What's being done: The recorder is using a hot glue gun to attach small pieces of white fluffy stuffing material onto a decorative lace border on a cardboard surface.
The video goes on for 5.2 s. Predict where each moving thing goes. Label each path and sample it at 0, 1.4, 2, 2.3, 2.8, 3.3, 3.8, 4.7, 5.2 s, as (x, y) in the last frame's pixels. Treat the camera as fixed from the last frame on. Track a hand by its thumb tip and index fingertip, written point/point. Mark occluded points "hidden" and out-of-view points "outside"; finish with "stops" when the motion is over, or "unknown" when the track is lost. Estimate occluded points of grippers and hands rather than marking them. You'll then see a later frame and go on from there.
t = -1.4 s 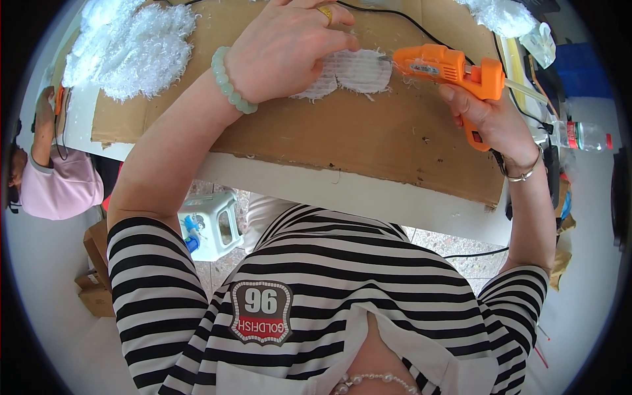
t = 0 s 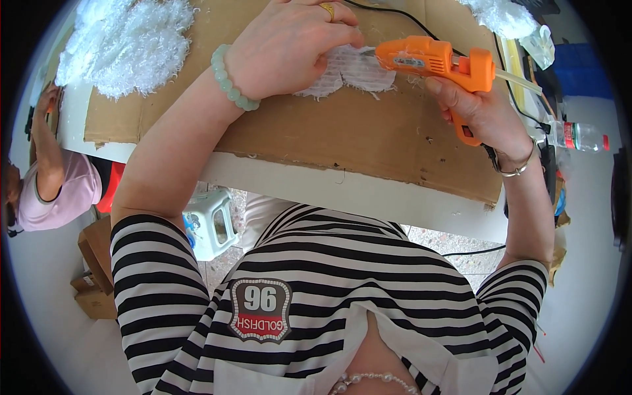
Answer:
orange hot glue gun: (442, 60) (442, 55) (450, 59) (484, 63) (482, 56) (472, 50) (471, 54) (472, 43) (478, 107)
white wing-shaped fabric piece: (343, 70) (343, 70) (343, 70) (343, 70) (343, 70) (343, 70) (343, 70) (352, 71) (366, 70)
left hand: (320, 52)/(353, 41) (325, 49)/(356, 37) (325, 51)/(356, 40) (334, 49)/(364, 49) (330, 40)/(363, 43) (343, 27)/(355, 28) (346, 42)/(390, 47) (338, 56)/(376, 57) (351, 48)/(388, 42)
right hand: (429, 83)/(429, 83) (429, 78)/(432, 81) (438, 82)/(443, 86) (475, 76)/(475, 103) (472, 61)/(468, 89) (464, 46)/(436, 57) (459, 43)/(431, 55) (458, 22)/(438, 42) (461, 129)/(454, 118)

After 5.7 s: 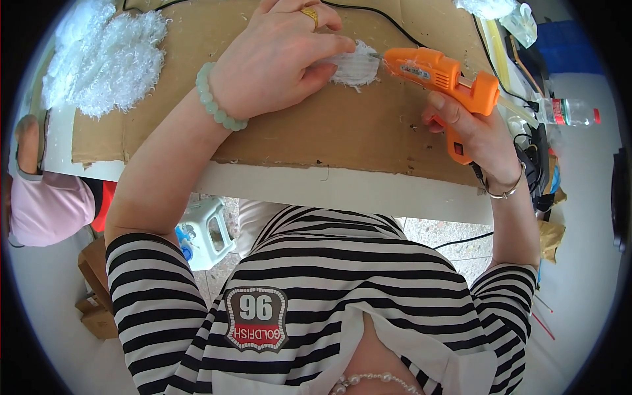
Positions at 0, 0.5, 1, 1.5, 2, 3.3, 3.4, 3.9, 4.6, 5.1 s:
orange hot glue gun: (447, 77) (448, 71) (448, 77) (444, 84) (427, 79) (419, 67) (414, 65) (417, 67) (479, 42) (450, 22)
white wing-shaped fabric piece: (341, 65) (341, 58) (337, 57) (334, 57) (334, 52) (328, 52) (326, 52) (325, 50) (342, 52) (341, 52)
left hand: (322, 66)/(348, 46) (332, 47)/(351, 37) (319, 56)/(345, 32) (330, 51)/(359, 25) (323, 52)/(351, 16) (306, 43)/(340, 12) (306, 43)/(341, 11) (311, 41)/(341, 8) (333, 47)/(349, 34) (294, 13)/(299, 6)
right hand: (435, 94)/(427, 100) (434, 90)/(426, 94) (433, 98)/(428, 101) (424, 112)/(422, 107) (406, 111)/(409, 108) (397, 96)/(400, 101) (394, 95)/(400, 99) (397, 96)/(401, 99) (471, 33)/(448, 60) outside/(407, 19)

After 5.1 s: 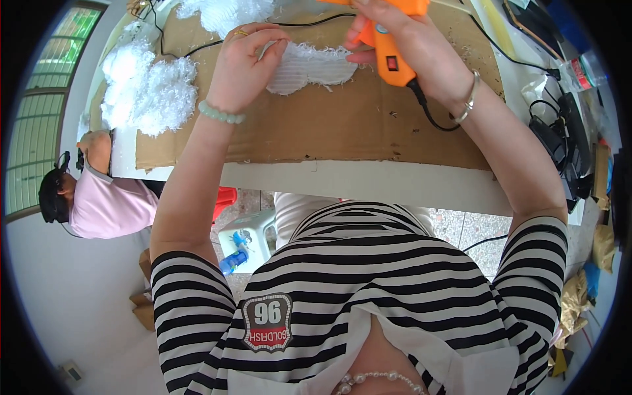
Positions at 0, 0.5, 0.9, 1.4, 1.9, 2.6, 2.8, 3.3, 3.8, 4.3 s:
orange hot glue gun: (387, 4) (315, 2) outside (317, 7) outside (387, 2) (388, 1) (388, 3) (368, 2) (375, 2)
white wing-shaped fabric piece: (308, 66) (295, 66) (299, 64) (300, 61) (289, 52) (313, 56) (291, 57) (308, 55) (301, 54) (297, 56)
white fluffy yarn strand: (274, 44) (254, 42) hidden hidden hidden hidden hidden hidden hidden hidden
left hand: (279, 43)/(283, 36) (246, 40)/(248, 38) (177, 78)/(184, 73) (294, 106)/(288, 86) (334, 86)/(333, 78) (341, 75)/(332, 73) (344, 73)/(338, 72) (331, 70)/(328, 72) (326, 76)/(323, 79) (344, 100)/(347, 76)
right hand: outside/(349, 19) (287, 12)/(294, 35) (314, 2)/(313, 24) (309, 20)/(320, 35) (383, 10)/(384, 34) (373, 10)/(362, 32) (373, 10)/(363, 33) (372, 6)/(360, 29) (352, 12)/(342, 28) (356, 1)/(347, 19)

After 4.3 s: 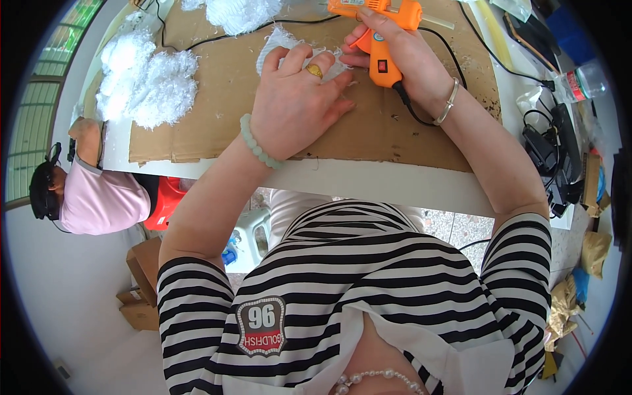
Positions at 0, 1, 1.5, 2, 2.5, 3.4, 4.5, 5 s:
orange hot glue gun: (382, 8) (378, 12) (379, 13) (377, 15) (392, 11) (376, 9) (369, 12) (372, 13)
left hand: (344, 101)/(349, 78) (329, 132)/(330, 102) (328, 117)/(324, 80) (307, 85)/(319, 75) (311, 63)/(308, 44) (317, 131)/(305, 108) (299, 79)/(297, 60) (306, 61)/(302, 60)
right hand: (363, 6)/(353, 23) (356, 14)/(351, 26) (356, 17)/(351, 27) (354, 11)/(349, 27) (367, 7)/(357, 18) (355, 13)/(346, 31) (354, 20)/(341, 45) (354, 23)/(342, 47)

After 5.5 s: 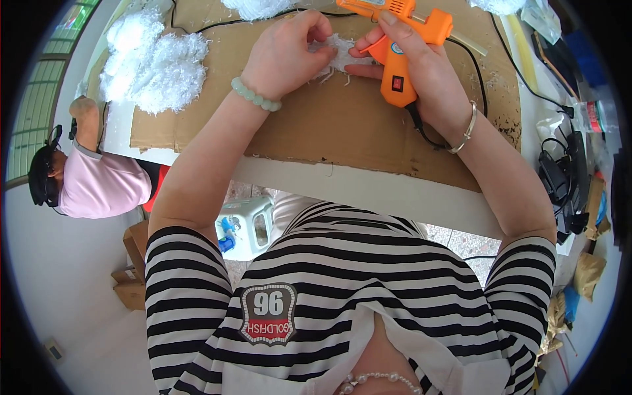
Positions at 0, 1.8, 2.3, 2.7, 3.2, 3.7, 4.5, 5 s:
orange hot glue gun: (407, 12) (370, 1) (364, 15) (359, 5) (362, 4) (353, 7) (340, 15) (354, 5)
white wing-shaped fabric piece: (331, 51) (315, 48) (311, 50) (322, 49) (325, 50) (320, 52) (311, 55) (312, 52)
white fluffy yarn strand: hidden (271, 15) (285, 10) (307, 18) (313, 17) hidden hidden hidden
left hand: (330, 48)/(322, 34) (264, 11)/(269, 15) (276, 8)/(285, 5) (296, 17)/(299, 16) (297, 20)/(299, 22) (295, 18)/(297, 20) stops
right hand: (383, 11)/(367, 34) (360, 24)/(364, 34) (352, 33)/(360, 42) (347, 26)/(355, 25) (348, 27)/(358, 30) (340, 33)/(362, 44) (326, 42)/(356, 52) (346, 27)/(370, 46)

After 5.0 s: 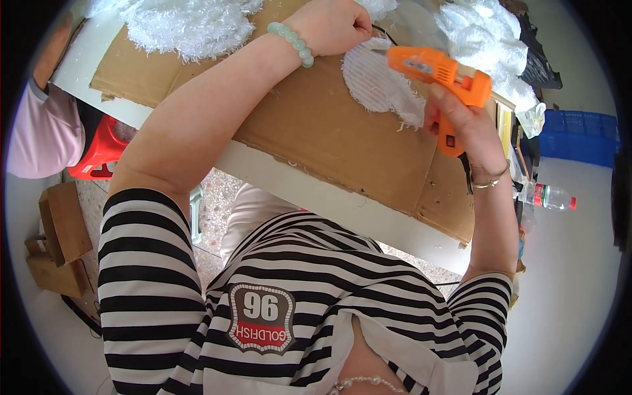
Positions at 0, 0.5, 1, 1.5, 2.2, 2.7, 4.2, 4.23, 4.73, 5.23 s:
orange hot glue gun: (448, 73) (483, 100) (482, 105) (481, 107) (447, 90) (441, 80) (493, 99) (491, 97) (476, 88) (466, 90)
left hand: (360, 31)/(358, 32) (375, 51)/(372, 46) (370, 44)/(381, 44) (366, 43)/(379, 46) (342, 40)/(342, 36) (350, 44)/(353, 40) (357, 33)/(384, 43) (358, 30)/(384, 39) (340, 22)/(349, 19) (349, 45)/(347, 41)
right hand: (435, 86)/(434, 107) (480, 106)/(460, 124) (477, 108)/(455, 126) (476, 110)/(452, 127) (432, 100)/(422, 110) (427, 91)/(419, 99) (487, 93)/(462, 95) (486, 93)/(460, 96) (468, 90)/(440, 96) (456, 93)/(428, 102)

